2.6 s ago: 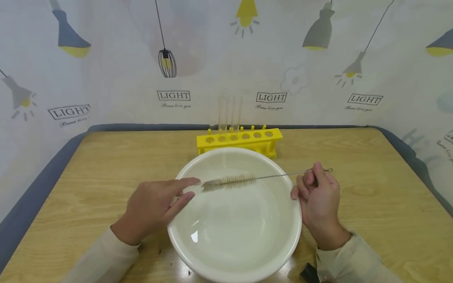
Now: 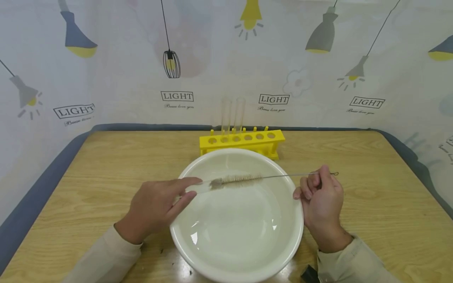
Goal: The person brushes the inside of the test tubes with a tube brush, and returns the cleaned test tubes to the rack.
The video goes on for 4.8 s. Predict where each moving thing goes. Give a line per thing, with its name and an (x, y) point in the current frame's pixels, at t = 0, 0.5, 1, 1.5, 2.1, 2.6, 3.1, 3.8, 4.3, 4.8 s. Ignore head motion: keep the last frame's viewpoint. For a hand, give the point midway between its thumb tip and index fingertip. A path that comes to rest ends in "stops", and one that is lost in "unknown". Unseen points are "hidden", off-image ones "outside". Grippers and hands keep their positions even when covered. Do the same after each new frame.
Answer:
wire tube brush with tan bristles: (267, 178) (268, 178) (269, 178) (280, 172) (276, 175) (276, 177) (274, 179) stops
clear glass test tube: (200, 188) (200, 188) (200, 188) (198, 186) (188, 172) (179, 107) (209, 116) (217, 111) (217, 115) (214, 119)
left hand: (200, 186) (199, 186) (200, 186) (198, 184) (189, 174) (183, 123) (214, 106) (221, 115) (220, 124) (220, 130)
right hand: (317, 173) (320, 172) (321, 172) (329, 169) (325, 170) (323, 169) (323, 169) stops

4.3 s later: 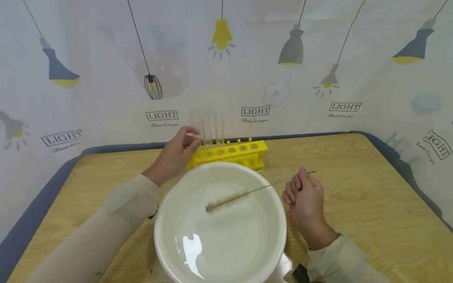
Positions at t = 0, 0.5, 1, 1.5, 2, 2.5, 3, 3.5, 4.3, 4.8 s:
wire tube brush with tan bristles: (256, 190) (256, 191) (255, 193) (255, 194) (253, 195) (253, 196) (249, 198) (239, 201) (239, 199) (247, 192)
clear glass test tube: (207, 133) (207, 133) (207, 133) (206, 131) (200, 116) (182, 115) (181, 176) (173, 193) (171, 202) (178, 206)
left hand: (202, 138) (203, 144) (209, 140) (208, 140) (205, 122) (189, 124) (180, 179) (176, 195) (173, 200) (179, 202)
right hand: (298, 175) (298, 175) (296, 176) (293, 177) (292, 177) (290, 177) (282, 180) (268, 184) (274, 183) (284, 178)

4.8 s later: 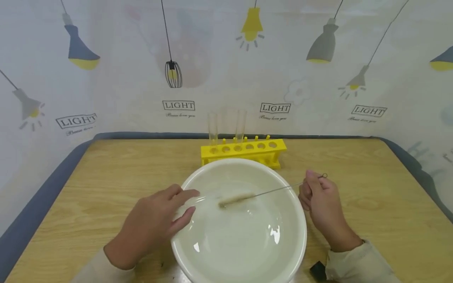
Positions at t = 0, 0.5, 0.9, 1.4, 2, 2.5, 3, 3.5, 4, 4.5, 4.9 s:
wire tube brush with tan bristles: (265, 193) (276, 195) (276, 189) (279, 185) (278, 183) (276, 184) (275, 184) (274, 184) (274, 184) (272, 186) (268, 187)
right hand: (306, 181) (318, 177) (322, 175) (328, 172) (328, 172) (326, 173) (325, 174) (324, 173) (322, 174) (322, 175) (317, 177)

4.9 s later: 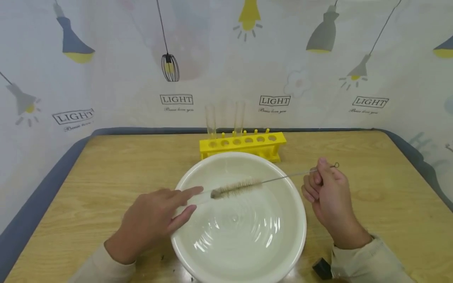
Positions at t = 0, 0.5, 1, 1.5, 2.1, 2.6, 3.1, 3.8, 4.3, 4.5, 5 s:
wire tube brush with tan bristles: (268, 181) (267, 181) (267, 181) (265, 181) (263, 182) (261, 183) (256, 184) (250, 185) (248, 185) stops
right hand: (317, 170) (316, 167) (320, 164) (317, 166) (312, 164) (311, 166) (307, 167) (304, 172) stops

